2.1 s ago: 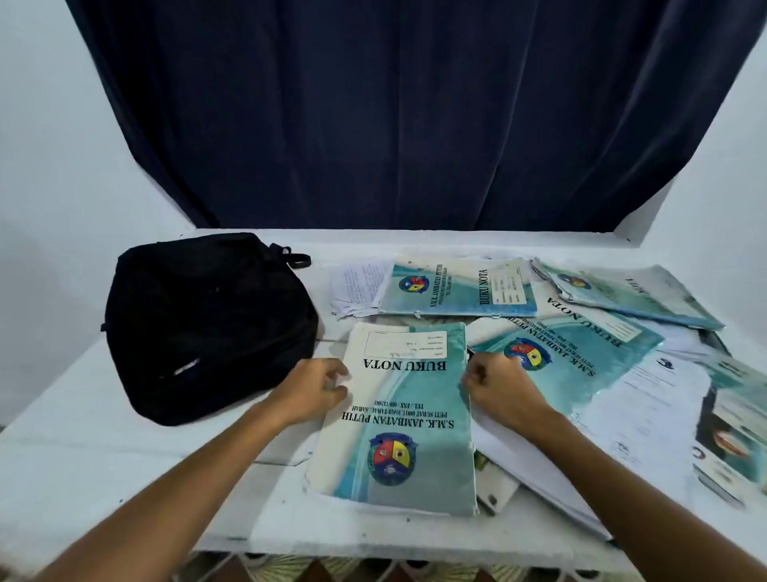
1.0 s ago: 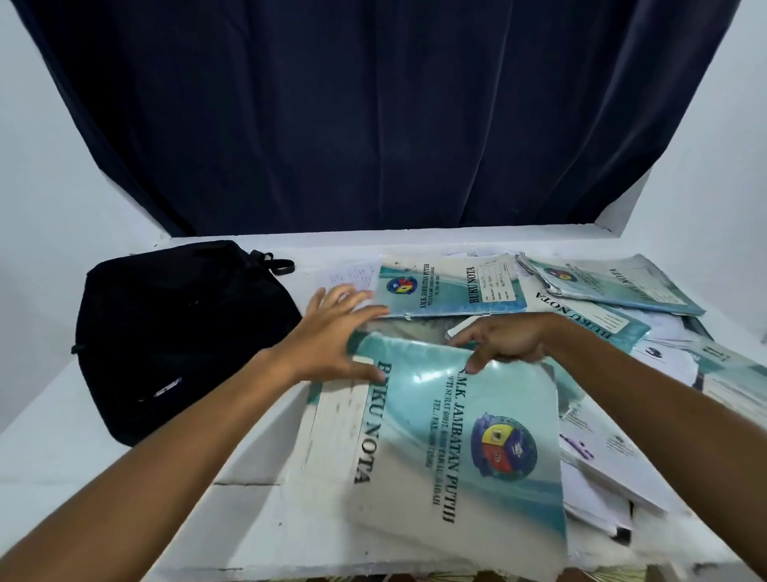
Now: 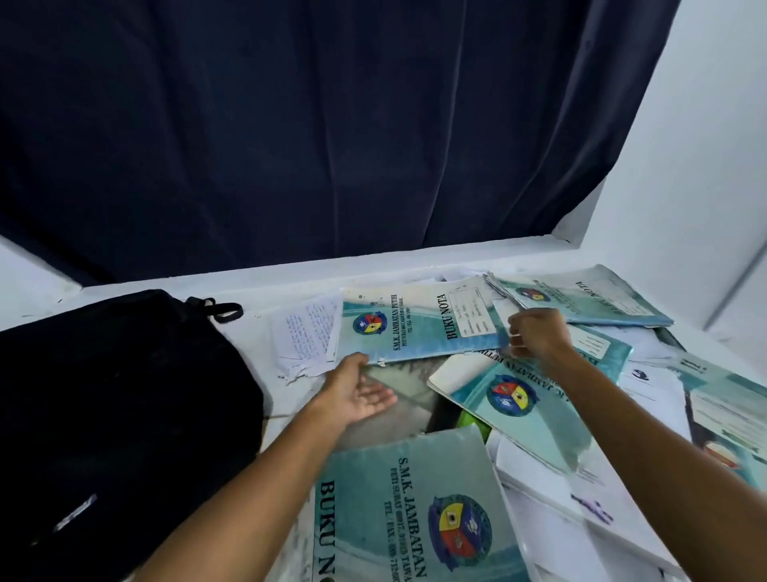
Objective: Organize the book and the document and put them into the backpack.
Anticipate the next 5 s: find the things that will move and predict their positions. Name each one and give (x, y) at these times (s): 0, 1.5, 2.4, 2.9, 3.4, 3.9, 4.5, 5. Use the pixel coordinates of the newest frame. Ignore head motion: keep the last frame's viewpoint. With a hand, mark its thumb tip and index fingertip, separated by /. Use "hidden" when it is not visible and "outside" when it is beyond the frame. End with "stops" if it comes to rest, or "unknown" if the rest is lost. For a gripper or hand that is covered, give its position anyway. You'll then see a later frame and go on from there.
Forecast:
blue-teal and white notebook: (419, 320) (448, 275) (379, 306) (363, 433) outside outside stops
teal and white notebook: (527, 390) (527, 390) (527, 390) (527, 390) (527, 390) (527, 390) (546, 376) (595, 377)
left hand: (377, 362)/(378, 373) (389, 272)/(371, 228) (330, 356)/(309, 342) (267, 432)/(262, 379) outside/(276, 561) (315, 503)/(291, 442) (492, 351)/(466, 377) (457, 322)/(456, 348)
right hand: (518, 329)/(507, 334) (470, 246)/(465, 247) (404, 336)/(410, 317) (529, 348)/(457, 387) (497, 541)/(498, 533) (554, 449)/(563, 460) (580, 412)/(577, 414) (714, 435)/(648, 389)

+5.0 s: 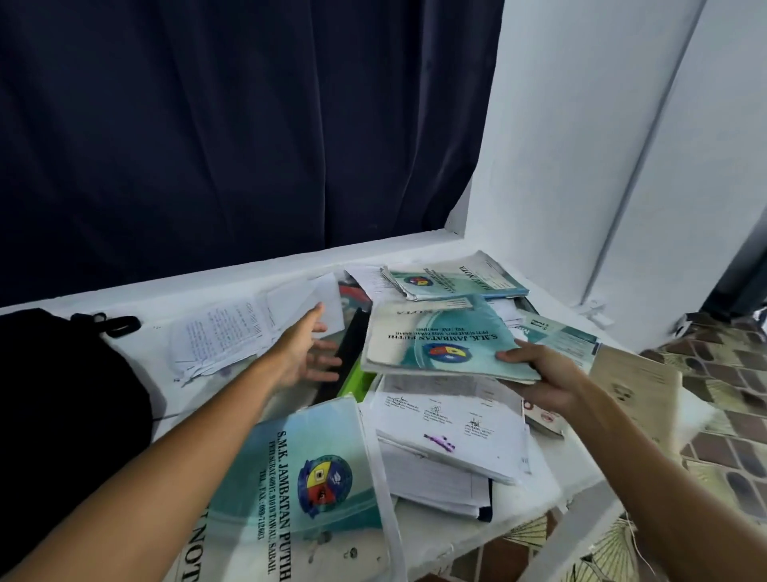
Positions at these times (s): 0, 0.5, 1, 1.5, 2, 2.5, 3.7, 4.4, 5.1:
teal and white notebook: (443, 338) (389, 451) (294, 474) (282, 501) (310, 463) stops
worn green and white notebook: (458, 280) (458, 280) (458, 280) (458, 280) (458, 280) (462, 272) (442, 236) (306, 216) (216, 357)
left hand: (323, 305)/(332, 329) (310, 356)/(305, 348) (172, 467)/(164, 445) (167, 493)/(115, 486) (319, 363)/(301, 366) (418, 264)/(408, 271) (382, 256)/(377, 255) (313, 246)/(288, 237) (144, 330)/(171, 306)
right hand: (497, 363)/(476, 341) (471, 397)/(429, 381) (338, 403)/(331, 397) (307, 415)/(325, 396) (409, 349)/(417, 356) (531, 278)/(528, 279) (506, 251)/(505, 242) (377, 268)/(377, 251) (254, 257)/(245, 231)

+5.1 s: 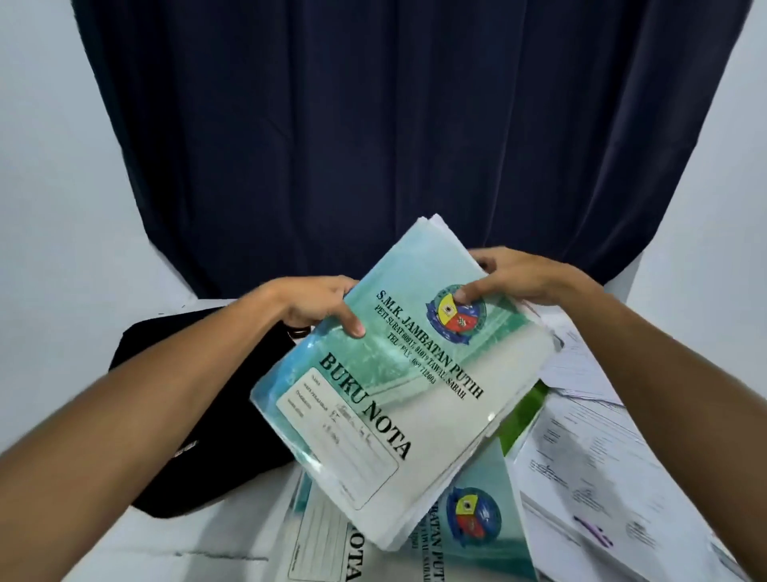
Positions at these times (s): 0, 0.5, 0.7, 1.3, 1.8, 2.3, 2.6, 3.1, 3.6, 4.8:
worn green and white notebook: (405, 374) (438, 406) (433, 445) (399, 541) (402, 540) (398, 538) (389, 533) (447, 455) (505, 442) (383, 403)
black backpack: (210, 420) (210, 420) (210, 420) (210, 420) (210, 420) (210, 420) (210, 420) (210, 420) (210, 420) (219, 399)
left hand: (361, 339)/(381, 326) (323, 349)/(300, 344) (328, 447)/(320, 441) (292, 534)/(287, 518) (306, 505)/(301, 516) (304, 517)/(305, 512) (296, 514)/(300, 506) (350, 436)/(354, 431) (419, 438)/(413, 432) (170, 484)/(184, 439)
right hand: (452, 300)/(442, 276) (518, 392)/(485, 367) (510, 439)/(477, 408) (470, 512)/(515, 502) (495, 514)/(522, 532) (491, 514)/(511, 526) (485, 499)/(491, 512) (524, 430)/(525, 442) (570, 422)/(590, 440) (213, 430)/(214, 408)

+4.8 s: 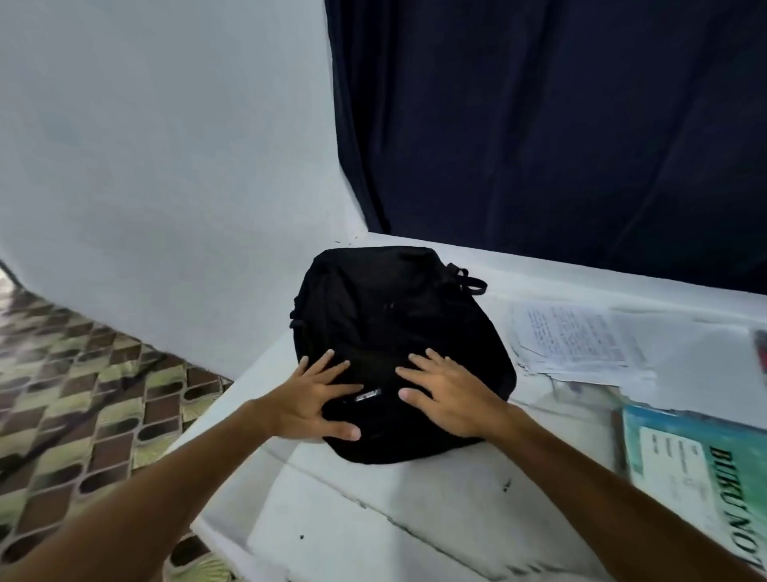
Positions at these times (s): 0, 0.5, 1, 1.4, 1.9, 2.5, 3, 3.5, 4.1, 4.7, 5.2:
black backpack: (395, 348) (409, 357) (416, 368) (423, 365) (425, 364) (424, 367) (415, 363) (406, 360) (410, 360) (410, 366) (406, 367)
left hand: (361, 435)/(364, 381) (397, 444)/(402, 403) (301, 359)/(298, 362) (303, 360)/(300, 346) (302, 361)/(298, 358) (313, 336)/(291, 331) (313, 338)/(292, 335) (365, 441)/(378, 417) (364, 430)/(349, 420) (404, 458)/(394, 455) (417, 440)/(405, 425)
right hand: (401, 388)/(398, 361) (419, 366)/(426, 369) (372, 347)/(372, 353) (321, 338)/(303, 332) (317, 346)/(304, 342) (310, 366)/(310, 362) (383, 443)/(380, 437) (376, 460)/(373, 446) (445, 457)/(439, 453) (435, 478)/(439, 481) (542, 431)/(548, 430)

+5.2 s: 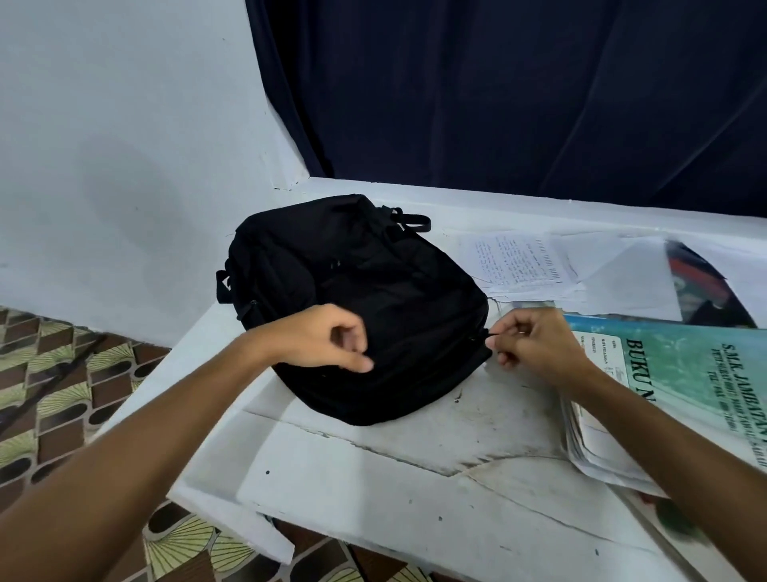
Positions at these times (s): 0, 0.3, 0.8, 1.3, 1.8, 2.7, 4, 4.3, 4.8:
black backpack: (360, 302) (361, 312) (355, 331) (355, 334) (355, 331) (330, 287) (353, 322) (358, 322) (366, 305)
left hand: (374, 367)/(362, 356) (456, 357)/(440, 349) (402, 379)/(378, 374) (377, 401)/(364, 386) (372, 344)/(350, 340) (243, 149)/(230, 162) (303, 281)/(278, 245) (333, 250)/(307, 222) (562, 352)/(543, 333)
right hand: (490, 345)/(495, 343) (478, 353)/(485, 350) (476, 309)/(479, 308) (433, 259)/(432, 254) (421, 293)/(383, 273) (361, 147)/(363, 151) (388, 279)/(396, 237) (405, 262)/(420, 224) outside

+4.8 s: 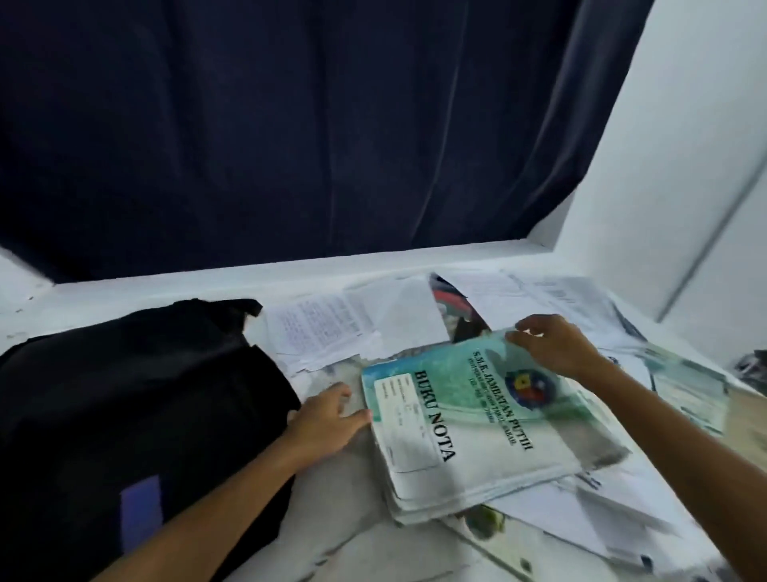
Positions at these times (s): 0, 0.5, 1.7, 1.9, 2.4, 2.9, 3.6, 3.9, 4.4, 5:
worn green and white notebook: (479, 418) (483, 415) (471, 357) (431, 356) (267, 359) (232, 403) (208, 513) (198, 490) (188, 470) (157, 447)
black backpack: (138, 432) (138, 432) (138, 432) (138, 432) (138, 432) (138, 432) (138, 432) (138, 432) (136, 376) (152, 471)
left hand: (370, 409)/(355, 394) (391, 403)/(394, 418) (356, 358)/(369, 368) (307, 362)/(325, 373) outside/(161, 399) (147, 439)/(150, 411) (109, 555)/(127, 544) (55, 509)/(9, 551) (131, 380)/(110, 340) (117, 319)/(109, 322)
right hand: (505, 334)/(511, 335) (567, 367)/(578, 390) (586, 351)/(519, 344) (541, 337)/(481, 336) (363, 342)/(344, 329) (406, 319)/(336, 335) (276, 500)/(261, 497) (259, 484)/(244, 484) (235, 439)/(230, 445) (213, 405)/(214, 423)

